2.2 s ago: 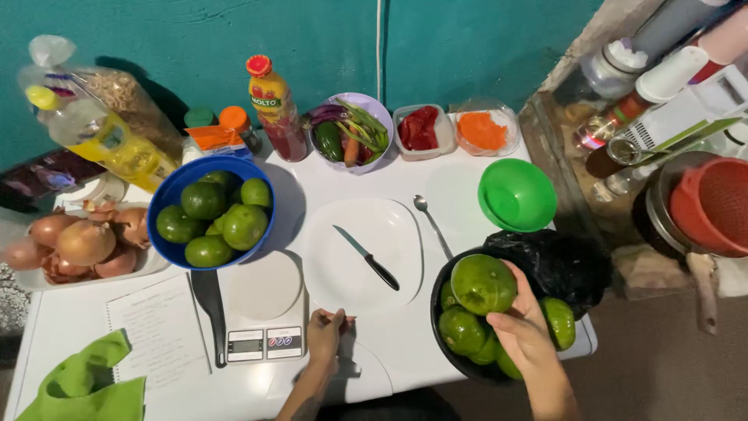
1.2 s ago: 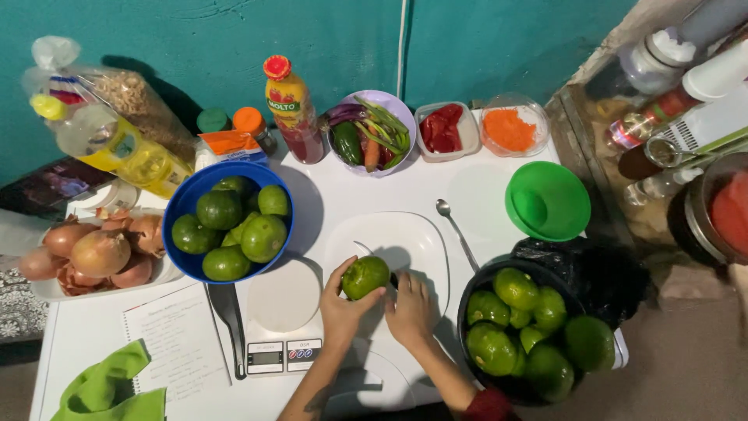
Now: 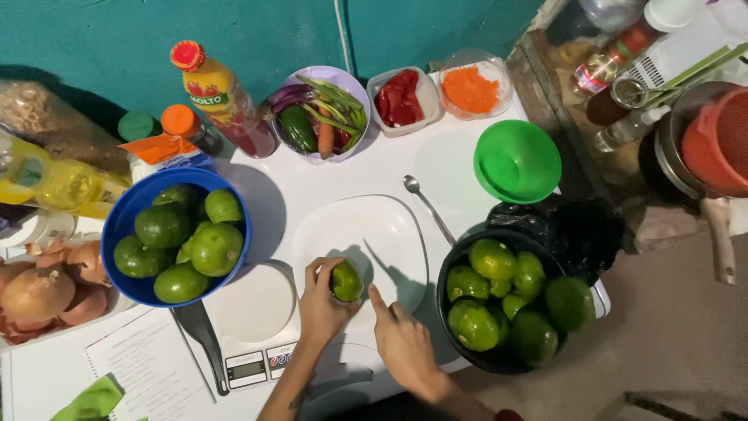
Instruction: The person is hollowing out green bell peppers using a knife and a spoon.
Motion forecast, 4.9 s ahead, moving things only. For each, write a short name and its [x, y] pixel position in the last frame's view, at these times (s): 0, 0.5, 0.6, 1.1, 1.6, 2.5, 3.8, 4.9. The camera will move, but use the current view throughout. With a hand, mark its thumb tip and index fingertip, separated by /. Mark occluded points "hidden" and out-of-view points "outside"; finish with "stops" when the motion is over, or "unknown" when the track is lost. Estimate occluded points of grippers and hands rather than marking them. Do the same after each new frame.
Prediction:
right hand: [380, 321]/[374, 286] [376, 324]/[370, 288] [377, 323]/[370, 288] [376, 318]/[370, 285] [376, 314]/[372, 288] [369, 307]/[367, 280] [379, 313]/[370, 282] [383, 317]/[374, 286]

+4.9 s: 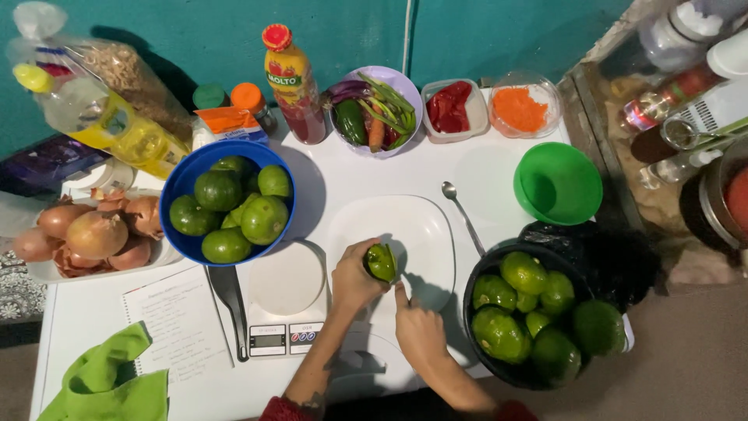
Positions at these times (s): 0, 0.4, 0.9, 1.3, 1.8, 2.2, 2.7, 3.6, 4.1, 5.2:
black-handled knife: [395, 270] [400, 271] [404, 280] [415, 283] [423, 290] [438, 299] [436, 299] [608, 255] [594, 250] [409, 216]
round green squash: [379, 262] [382, 264] [380, 262] [366, 274] [374, 252] [363, 253] [363, 253] [363, 253] [363, 253] [403, 240]
round green squash: [500, 333] [500, 333] [500, 333] [500, 333] [500, 333] [500, 333] [500, 333] [519, 338] [448, 322] [351, 301]
round squash top slice: hidden hidden [411, 261] [411, 261] [411, 261] [419, 263] [401, 270] [594, 272] [602, 274] [602, 274]
left hand: [389, 286]/[379, 242] [392, 289]/[382, 243] [389, 288]/[378, 241] [376, 299]/[360, 252] [387, 274]/[373, 228] [414, 281]/[420, 240] [397, 267]/[396, 259] [531, 372]/[496, 307] [460, 352]/[424, 299] [369, 324]/[342, 292]
right hand: [409, 313]/[403, 282] [412, 311]/[406, 280] [416, 315]/[408, 288] [425, 317]/[427, 293] [431, 323]/[431, 302] [436, 338]/[441, 310] [431, 333]/[432, 316] [602, 272]/[609, 269] [600, 278]/[592, 261] [388, 257]/[419, 220]

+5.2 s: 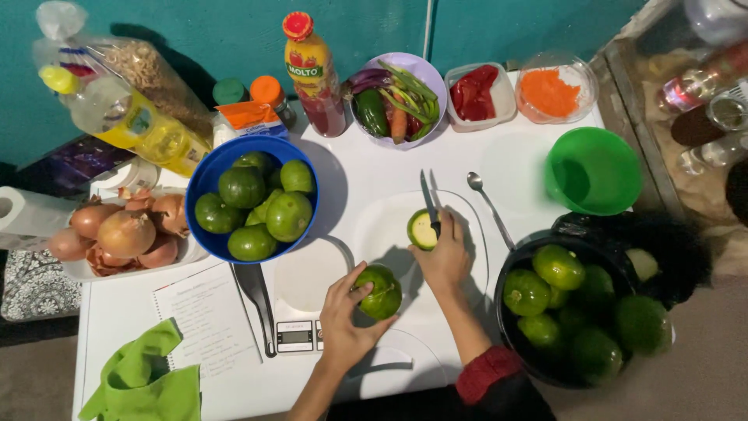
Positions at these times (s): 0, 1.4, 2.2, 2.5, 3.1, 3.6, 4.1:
black-handled knife: [430, 205] [431, 296] [416, 281] [416, 279] [442, 258] [445, 269] [441, 284]
round green squash: [378, 292] [414, 270] [398, 270] [400, 270] [410, 283] [400, 275] [399, 270]
left hand: [394, 315]/[367, 283] [429, 296]/[397, 239] [416, 286]/[391, 253] [418, 284]/[392, 253] [419, 318]/[397, 264] [410, 299]/[392, 240] [410, 307]/[373, 236]
right hand: [410, 247]/[441, 209] [432, 304]/[426, 293] [432, 323]/[423, 286] [431, 323]/[422, 284] [419, 289]/[433, 274] [436, 290]/[440, 281] [443, 304]/[442, 291]

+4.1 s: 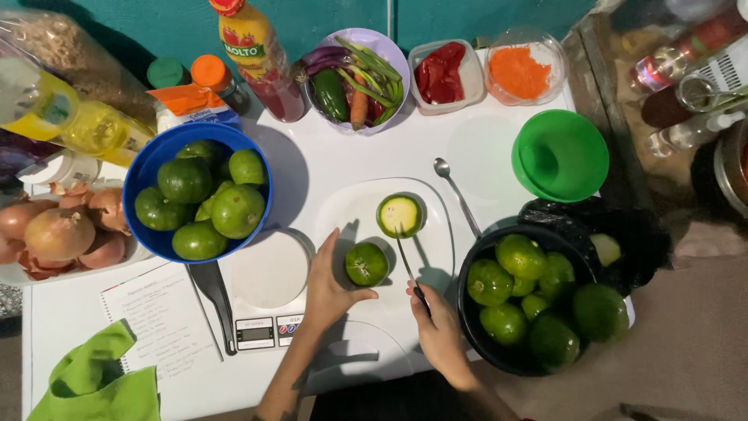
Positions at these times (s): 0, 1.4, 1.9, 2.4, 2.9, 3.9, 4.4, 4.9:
black-handled knife: [411, 277] [409, 272] [372, 274] stops
left hand: [379, 303]/[338, 230] [377, 282]/[348, 243] [379, 283]/[348, 249] [376, 284]/[349, 252] [375, 280]/[347, 249] stops
right hand: [413, 298]/[412, 283] [416, 302]/[415, 272] [389, 320]/[379, 281] [385, 316]/[377, 277] [384, 308]/[373, 272] [392, 307]/[377, 270] stops

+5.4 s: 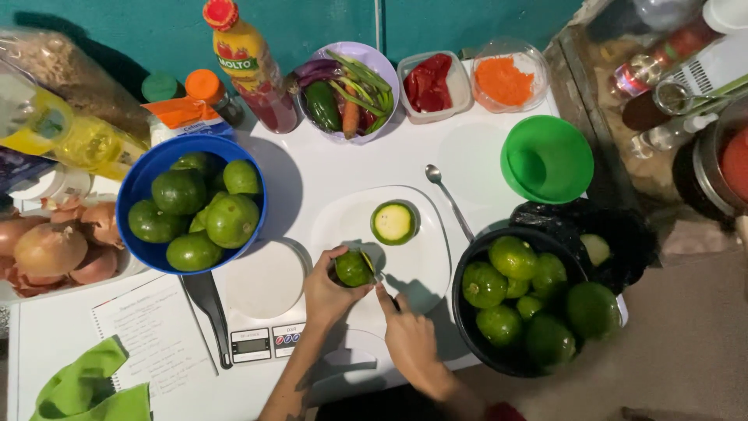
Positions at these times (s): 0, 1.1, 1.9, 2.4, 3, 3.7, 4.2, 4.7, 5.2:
black-handled knife: [375, 276] [409, 286] [492, 285] [628, 239] [648, 234] [444, 277] [391, 305] [380, 295] [377, 289]
round green squash: [352, 268] [351, 226] stops
round green squash: [513, 257] [513, 257] [513, 257] [513, 257] [511, 259] [360, 280] [361, 288] stops
round squash top slice: [368, 261] [384, 253] [446, 281] [606, 249] [590, 250] stops
left hand: [374, 282]/[345, 249] [362, 259]/[343, 212] [436, 283]/[429, 274] [500, 296]/[489, 268] [533, 276]/[512, 235] [374, 289]/[349, 265] [368, 312]/[355, 269] [371, 310]/[351, 276] [369, 308]/[352, 275]
right hand: [395, 319]/[379, 281] [429, 333]/[419, 298] [484, 315]/[492, 292] [616, 258]/[630, 254] [650, 253]/[655, 239] [465, 313]/[458, 287] [401, 336]/[399, 307] [404, 342]/[389, 304] [402, 333]/[387, 297]

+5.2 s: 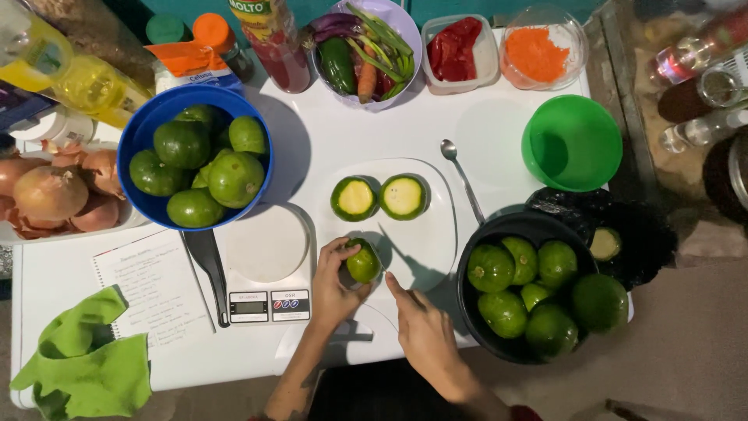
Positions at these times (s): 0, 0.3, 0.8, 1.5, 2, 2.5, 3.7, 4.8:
black-handled knife: [381, 264] [376, 259] [374, 255] [380, 262] [379, 264] [392, 277] [448, 274] [608, 235]
round green squash: [361, 261] [361, 262] [360, 261] [359, 260] [358, 264] [358, 267] [339, 232] [339, 232]
round squash top slice: hidden hidden hidden hidden hidden [389, 245] [397, 237] [597, 242]
left hand: [371, 283]/[357, 248] [371, 283]/[356, 248] [370, 282]/[356, 246] [371, 281]/[353, 245] [370, 279]/[353, 246] [371, 286]/[348, 249] [387, 256]/[389, 222] [589, 342]/[588, 284]
right hand: [403, 310]/[390, 273] [396, 298]/[384, 264] [395, 296]/[381, 262] [404, 313]/[387, 271] [400, 308]/[385, 273] [409, 316]/[399, 284] [464, 316]/[463, 291] [598, 256]/[603, 254]

